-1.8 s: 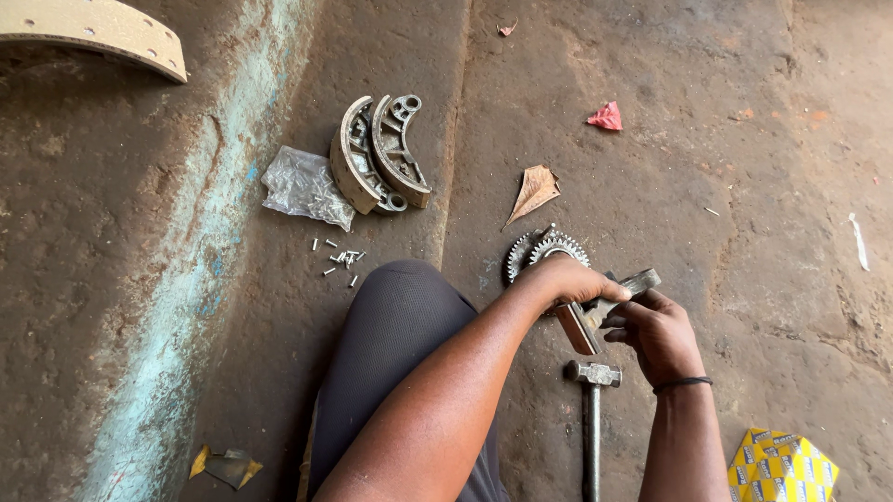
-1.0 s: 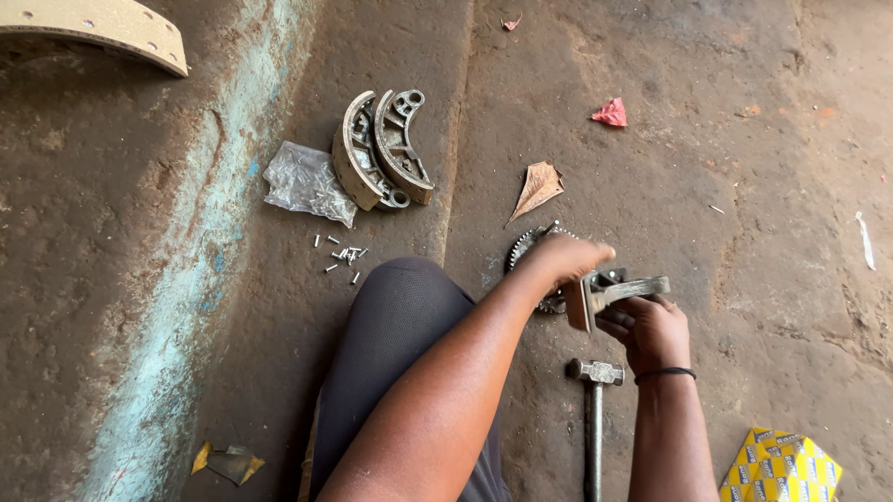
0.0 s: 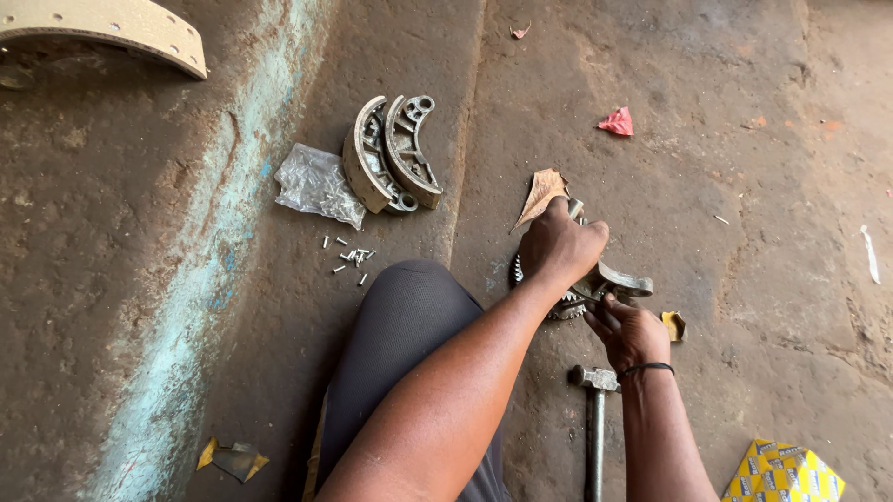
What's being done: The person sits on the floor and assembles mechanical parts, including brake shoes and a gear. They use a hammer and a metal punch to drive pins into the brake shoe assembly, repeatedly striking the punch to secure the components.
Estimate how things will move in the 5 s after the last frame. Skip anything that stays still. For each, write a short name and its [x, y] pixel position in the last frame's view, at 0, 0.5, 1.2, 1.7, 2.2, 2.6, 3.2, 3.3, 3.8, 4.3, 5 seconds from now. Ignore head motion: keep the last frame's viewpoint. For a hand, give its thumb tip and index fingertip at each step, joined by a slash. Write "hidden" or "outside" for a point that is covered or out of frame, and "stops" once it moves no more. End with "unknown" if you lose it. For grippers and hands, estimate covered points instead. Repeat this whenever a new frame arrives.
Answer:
curved metal brake shoe with brown lining: [606, 276] [602, 275] [630, 290] [626, 290] [629, 294] [627, 291] [625, 291] [626, 291] [618, 298] [622, 300] [626, 309]
cylindrical steel punch: [573, 209] [565, 197] [648, 237] [632, 242] [637, 258] [629, 257] [628, 255] [630, 257] [634, 259] [649, 267] [645, 272]
left hand: [593, 227]/[570, 219] [572, 209]/[558, 199] [676, 255]/[648, 231] [661, 264]/[639, 245] [657, 280]/[643, 255] [647, 281]/[635, 256] [647, 277]/[629, 256] [646, 278]/[628, 256] [653, 285]/[631, 261] [646, 285]/[642, 259] [648, 293]/[645, 267]
right hand: [613, 299]/[610, 296] [611, 305]/[610, 299] [610, 303]/[608, 296] [607, 303]/[605, 296] [607, 305]/[604, 291] [611, 304]/[604, 294] [614, 308]/[605, 298] [612, 307]/[602, 301] [629, 289]/[636, 267] [627, 287]/[625, 277] [623, 289]/[622, 275]

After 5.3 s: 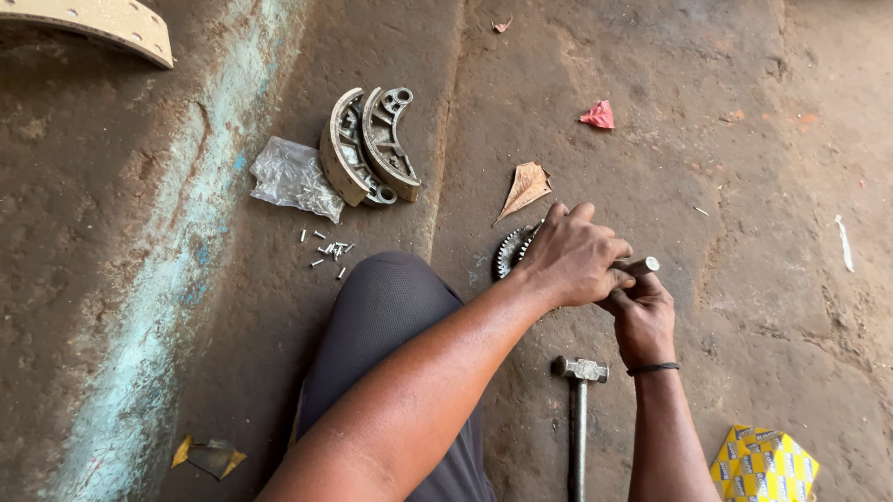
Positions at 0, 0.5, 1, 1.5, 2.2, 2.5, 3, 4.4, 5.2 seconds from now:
cylindrical steel punch: [636, 268] [635, 269] [638, 268] [635, 265] [628, 266] [629, 266] [631, 267] [618, 265] [621, 264]
left hand: [630, 284]/[620, 258] [644, 282]/[636, 268] [641, 281]/[634, 264] [637, 280]/[635, 256] [632, 283]/[621, 265] stops
right hand: [609, 284]/[610, 267] [605, 282]/[608, 263] [605, 282]/[608, 265] [604, 282]/[608, 265] [603, 282]/[605, 266] [603, 282]/[605, 266] [604, 281]/[607, 267] [593, 280]/[596, 263] [568, 375]/[595, 383]

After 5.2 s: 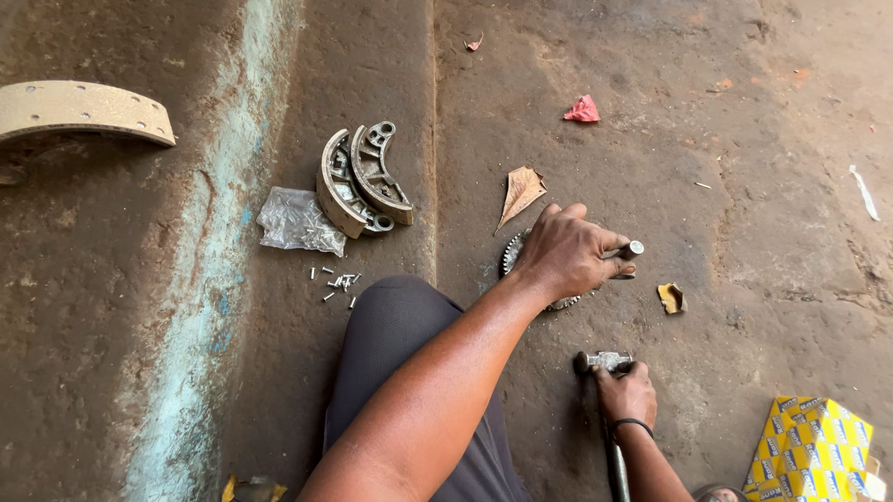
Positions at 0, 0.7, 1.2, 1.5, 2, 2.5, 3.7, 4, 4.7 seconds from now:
curved metal brake shoe with brown lining: [618, 275] [618, 275] hidden hidden hidden hidden [615, 276] [616, 276] [669, 281]
cylindrical steel punch: [622, 251] [621, 252] [616, 256] [616, 259] [630, 264] [618, 263] [581, 329] stops
steel hammer with metal handle: [611, 400] [675, 310] [683, 263] [683, 262] [699, 263] [686, 267] [657, 298] [689, 317] [640, 414]
left hand: [635, 275]/[626, 250] [636, 270]/[630, 249] [636, 274]/[630, 257] [636, 274]/[628, 258] [639, 277]/[618, 274] [639, 272]/[616, 267] [610, 266]/[607, 276] [603, 257]/[597, 253] [603, 250]/[592, 250]
right hand: [597, 370]/[627, 373] [671, 307]/[666, 303] [668, 271]/[687, 256] [674, 272]/[692, 259] [690, 278]/[703, 268] [678, 277]/[685, 267] [661, 310]/[665, 295] [680, 321]/[696, 314] [635, 312]/[663, 280]

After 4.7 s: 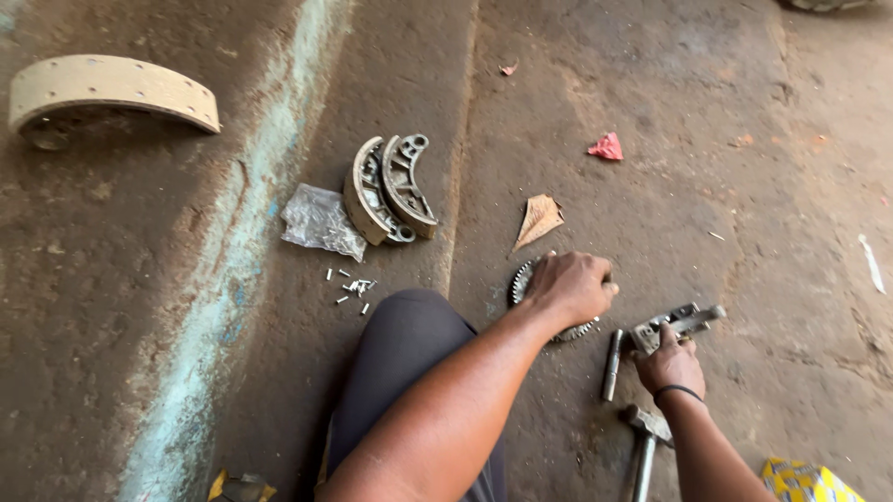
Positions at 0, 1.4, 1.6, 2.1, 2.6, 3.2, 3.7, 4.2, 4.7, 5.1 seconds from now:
curved metal brake shoe with brown lining: [673, 326] [680, 285] [682, 278] [614, 258] [599, 282] [596, 289] [596, 288] [609, 303] stops
left hand: [615, 289]/[604, 287] [619, 253]/[624, 251] [610, 247]/[611, 243] [614, 268]/[587, 230] [590, 293]/[574, 250] [577, 306]/[563, 261] [580, 305]/[565, 258] [631, 239]/[597, 274] [629, 229]/[612, 267] [639, 247]/[599, 281]
right hand: [635, 352]/[666, 324] [758, 310]/[717, 289] [773, 291]/[730, 281] [677, 245]/[672, 244] [624, 312]/[619, 305] [620, 317]/[617, 312] [620, 317]/[617, 312] [618, 317]/[614, 311] [619, 319]/[613, 311] [600, 379]/[619, 371]

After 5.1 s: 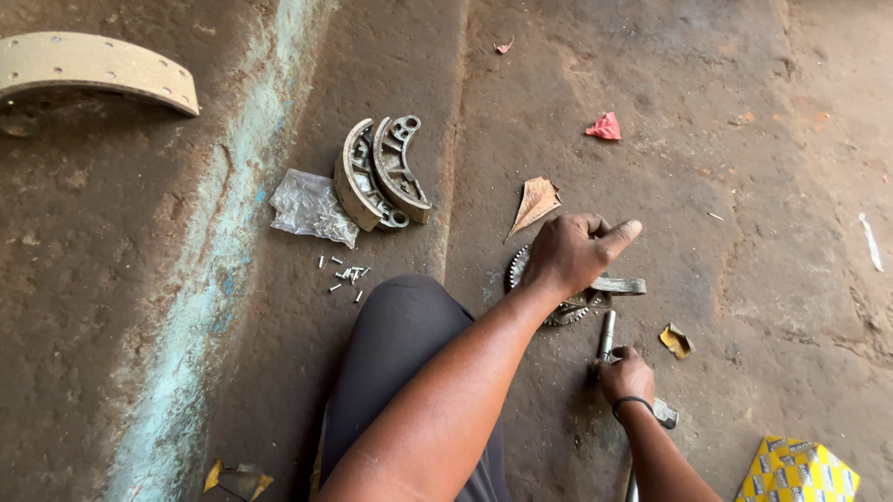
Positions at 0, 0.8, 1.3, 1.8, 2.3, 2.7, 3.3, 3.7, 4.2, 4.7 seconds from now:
curved metal brake shoe with brown lining: [608, 284] [614, 286] [613, 293] [621, 269] [626, 277] [630, 283] [637, 292] [636, 292] [634, 287] hidden
cylindrical steel punch: [607, 339] [665, 292] [637, 286] [649, 272] [645, 286] [648, 287] [641, 278] stops
steel hammer with metal handle: [649, 432] [649, 432] [649, 432] [649, 432] [649, 432] [649, 432] [649, 432] [646, 427] [668, 364] [693, 258]
left hand: [638, 229]/[597, 264] [647, 246]/[616, 239] [646, 266]/[626, 239] [644, 292]/[639, 264] [636, 313]/[637, 280] [635, 313]/[636, 282] [638, 298]/[640, 282] [636, 296]/[647, 277] [636, 291]/[646, 269] [632, 294]/[643, 282]
right hand: [597, 362]/[616, 354] [688, 306]/[687, 286] [647, 277]/[657, 265] [641, 281]/[653, 266] [644, 299]/[636, 275] [637, 298]/[633, 275] [645, 353]/[667, 353] [624, 414]/[669, 427] [650, 365]/[653, 368] [695, 305]/[703, 286]

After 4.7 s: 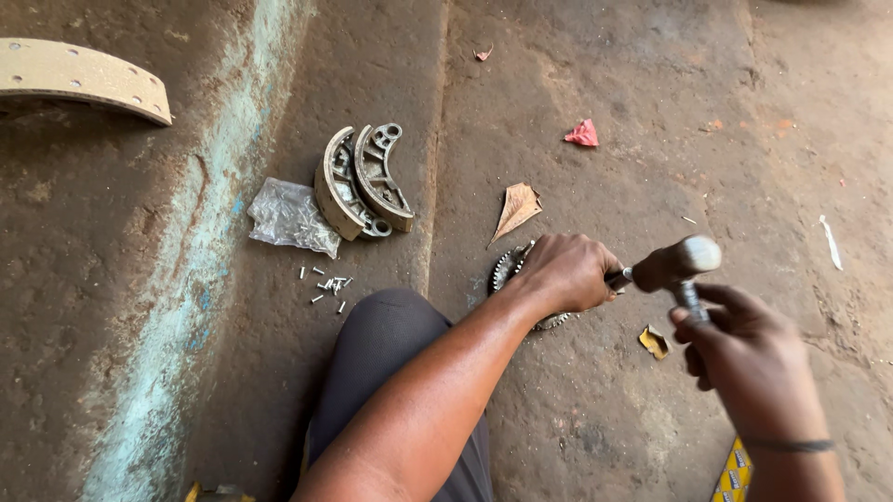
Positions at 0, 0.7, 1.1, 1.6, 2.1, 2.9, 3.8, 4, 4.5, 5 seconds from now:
cylindrical steel punch: [619, 279] [630, 287] [629, 289] [631, 289] [636, 287] [626, 276] [631, 279] stops
steel hammer with metal handle: [688, 294] [697, 300] [689, 303] [691, 304] [850, 311] [731, 294] [841, 445] [674, 315] [711, 296] [674, 298]
right hand: [673, 308]/[679, 290] [686, 317]/[694, 301] [679, 317]/[690, 302] [683, 319]/[696, 306] [763, 319]/[794, 294] [728, 309]/[739, 293] [876, 339]/outside [675, 324]/[695, 310] [717, 304]/[724, 290] [681, 314]/[697, 298]

